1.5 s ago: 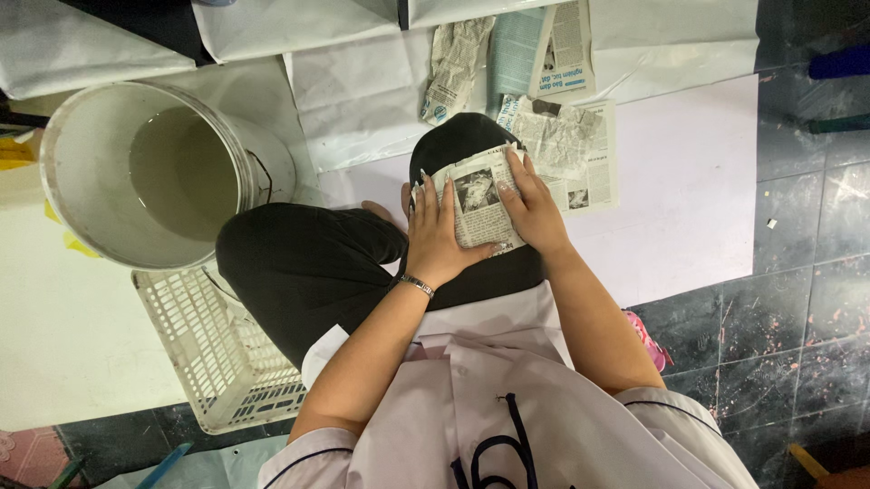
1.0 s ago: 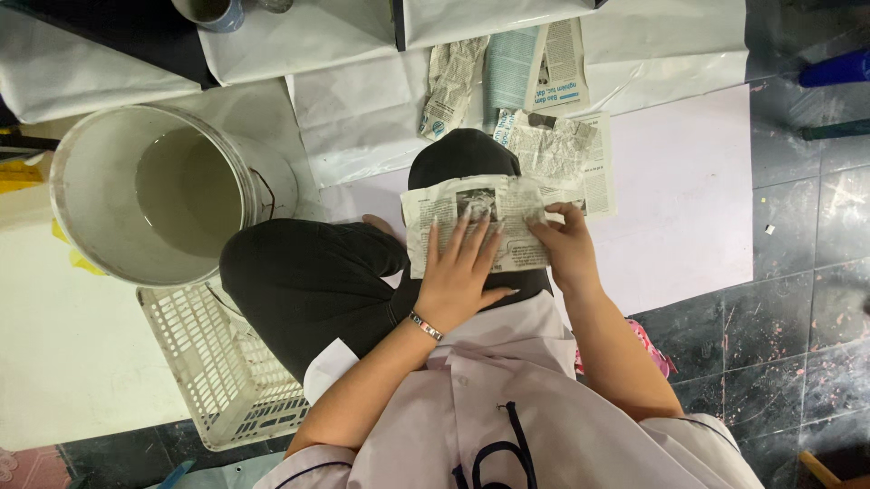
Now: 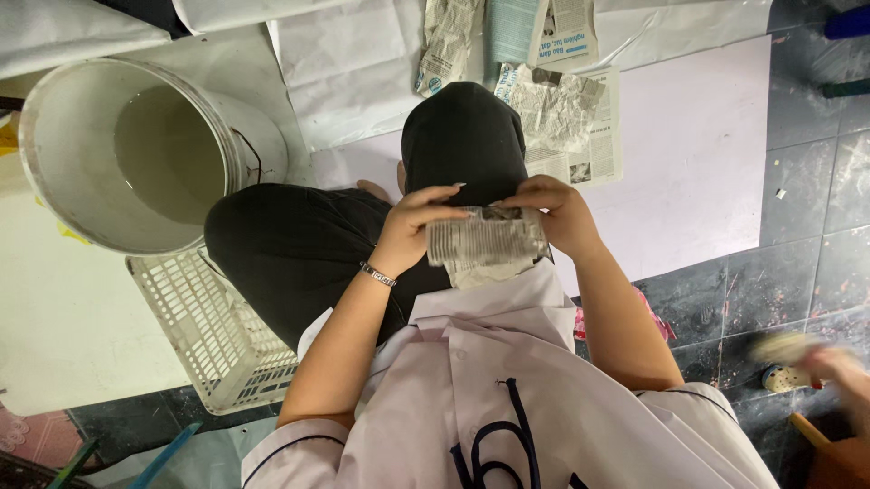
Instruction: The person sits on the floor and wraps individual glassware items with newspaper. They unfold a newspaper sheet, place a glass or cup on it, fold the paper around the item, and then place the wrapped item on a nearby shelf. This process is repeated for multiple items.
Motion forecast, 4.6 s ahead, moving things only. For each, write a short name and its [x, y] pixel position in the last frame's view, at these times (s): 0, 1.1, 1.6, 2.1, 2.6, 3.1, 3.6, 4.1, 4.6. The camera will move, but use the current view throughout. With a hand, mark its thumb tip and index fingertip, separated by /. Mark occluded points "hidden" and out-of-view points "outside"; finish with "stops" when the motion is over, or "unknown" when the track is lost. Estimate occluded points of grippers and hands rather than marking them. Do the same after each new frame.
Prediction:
newspaper sheet with black-and-white photos: [485, 242] [488, 242] [479, 238] [493, 250] [456, 262] hidden outside outside outside
left hand: [443, 223]/[464, 211] [476, 288]/[490, 261] [472, 275]/[475, 223] [467, 267]/[442, 205] [401, 241]/[400, 221] [303, 275]/[291, 258] [301, 269]/[300, 259] stops
right hand: [529, 214]/[508, 202] [520, 203]/[513, 170] [493, 213]/[494, 168] [520, 226]/[546, 182] [490, 248]/[483, 233] outside outside outside [441, 150]/[448, 100]

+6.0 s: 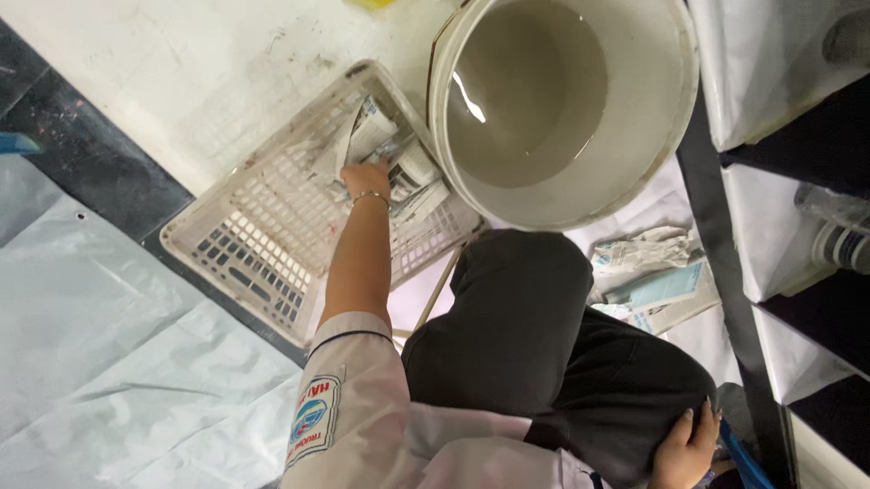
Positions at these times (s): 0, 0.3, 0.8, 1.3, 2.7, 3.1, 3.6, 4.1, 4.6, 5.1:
newspaper sheet with blue panel and colour photo: [385, 158] [376, 178] [369, 165] [361, 174] outside outside outside outside outside outside
left hand: [377, 169]/[380, 162] [380, 178]/[377, 168] [378, 172]/[376, 158] [366, 189]/[362, 169] outside/[628, 488] outside outside outside outside/[611, 482] outside
right hand: [690, 412]/[709, 399] [696, 406]/[716, 396] [705, 384]/[720, 376] [711, 376]/[726, 366] outside/[570, 469] outside outside outside outside outside

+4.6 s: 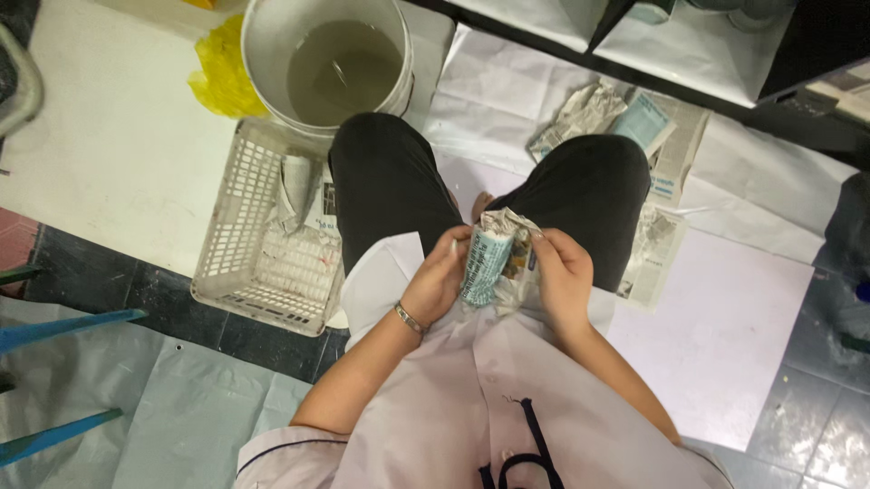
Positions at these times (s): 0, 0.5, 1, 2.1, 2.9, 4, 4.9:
newspaper sheet with blue panel and colour photo: [495, 258] [501, 257] [512, 247] [551, 240] [537, 218] [499, 212] [371, 163]
small clear drinking glass: hidden hidden hidden hidden hidden [472, 213] [539, 5]
left hand: [461, 249]/[478, 228] [504, 276]/[488, 238] [498, 280]/[492, 239] [456, 249]/[468, 225] [456, 239]/[470, 226] [407, 223]/[438, 226] [321, 218]/[317, 213]
right hand: [536, 237]/[525, 241] [507, 235]/[497, 215] [577, 197]/[556, 194] [623, 264]/[613, 269] [533, 265]/[531, 241] [449, 241]/[459, 197] [527, 29]/[554, 1]

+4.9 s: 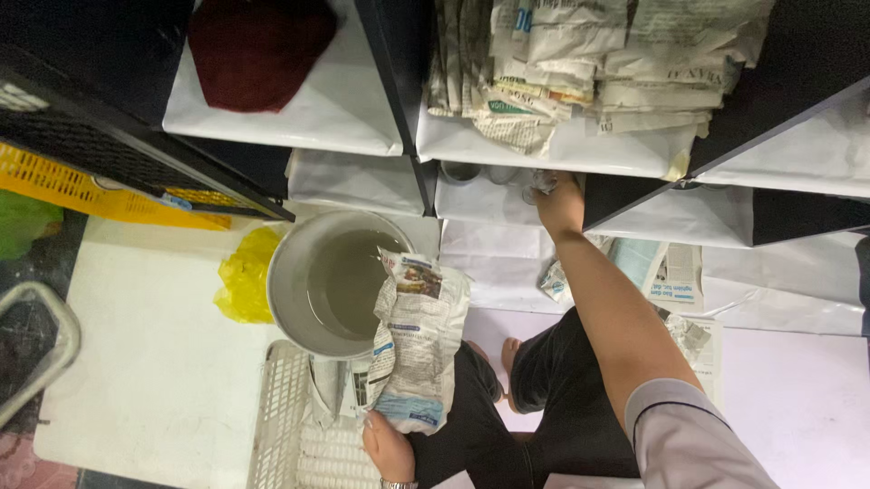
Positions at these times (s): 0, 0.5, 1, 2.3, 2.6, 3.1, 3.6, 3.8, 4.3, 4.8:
newspaper sheet with blue panel and colour photo: [415, 342] [414, 345] [604, 428] [624, 420] [626, 411] [631, 412] [626, 403] [626, 399] [622, 399] [637, 405]
small clear drinking glass: [542, 185] [569, 194] [569, 194] hidden hidden hidden hidden hidden hidden hidden
left hand: [380, 417]/[373, 408] [391, 418]/[398, 392] [552, 486]/[583, 473] outside/[590, 465] [574, 432]/[572, 428] [590, 409]/[586, 387] [581, 401]/[573, 367] [591, 389]/[578, 373] [592, 363]/[584, 365] [644, 412]/[633, 377]
right hand: [533, 194]/[551, 167] [524, 292]/[521, 241] [636, 461]/[619, 442] [670, 457]/[660, 444] [675, 454]/[661, 444] [687, 425]/[673, 423] [674, 419]/[673, 399] [672, 431]/[672, 395] [684, 390]/[669, 387] [677, 383]/[673, 388]

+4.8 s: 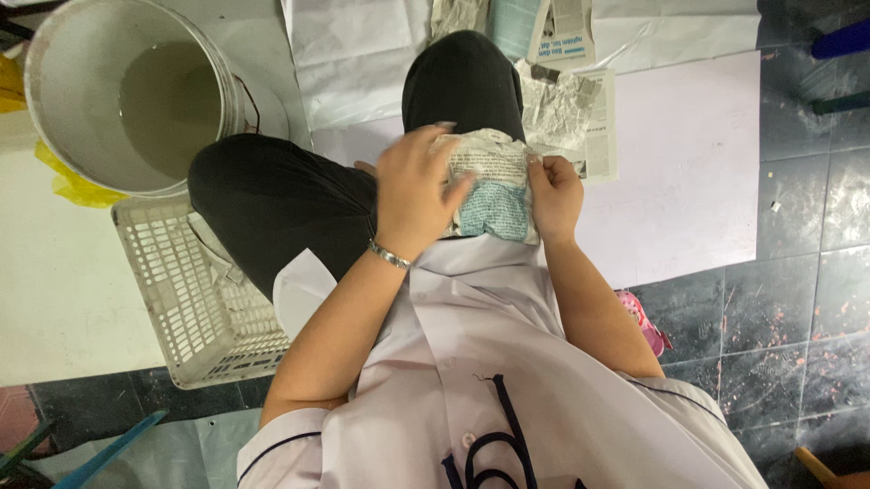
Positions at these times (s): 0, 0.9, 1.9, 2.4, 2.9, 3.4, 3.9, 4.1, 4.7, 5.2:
newspaper sheet with blue panel and colour photo: [483, 186] [483, 180] [487, 175] [482, 177] [474, 178] [489, 194] [450, 197] [444, 203] [452, 163] [461, 167]
left hand: [470, 182]/[453, 146] [499, 233]/[491, 165] [486, 226]/[500, 187] [486, 229]/[500, 187] [487, 230]/[476, 160] [461, 214]/[433, 152] [508, 264]/[489, 183] [509, 241]/[480, 170] [497, 243]/[506, 195] [510, 253]/[506, 188]
right hand: [533, 159]/[532, 168] [535, 219]/[567, 169] [557, 207]/[574, 178] [532, 214]/[537, 188] [491, 168]/[504, 127] [535, 184]/[548, 175] [521, 218]/[520, 208] [507, 231]/[498, 221] [525, 216]/[522, 185] [528, 201]/[541, 174]

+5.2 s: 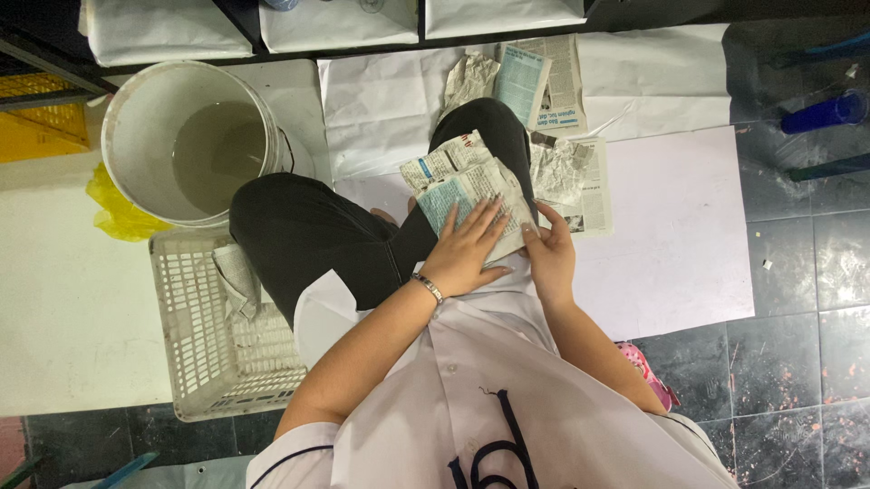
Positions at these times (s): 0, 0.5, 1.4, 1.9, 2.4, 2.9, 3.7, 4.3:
newspaper sheet with blue panel and colour photo: [466, 198] [488, 207] [487, 217] [489, 217] [489, 227] [487, 229] [479, 237] outside
left hand: [511, 272]/[506, 215] [489, 233]/[472, 181] [452, 247]/[481, 232] [459, 248]/[465, 240] [456, 208]/[443, 213] [458, 217]/[457, 186] [436, 230]/[439, 219] [377, 246]/[403, 238]
right hand: [526, 228]/[537, 206] [542, 240]/[548, 222] [525, 276]/[537, 222] [524, 258]/[518, 247] [519, 237]/[534, 225] [469, 265]/[463, 234] [501, 245]/[519, 205] outside

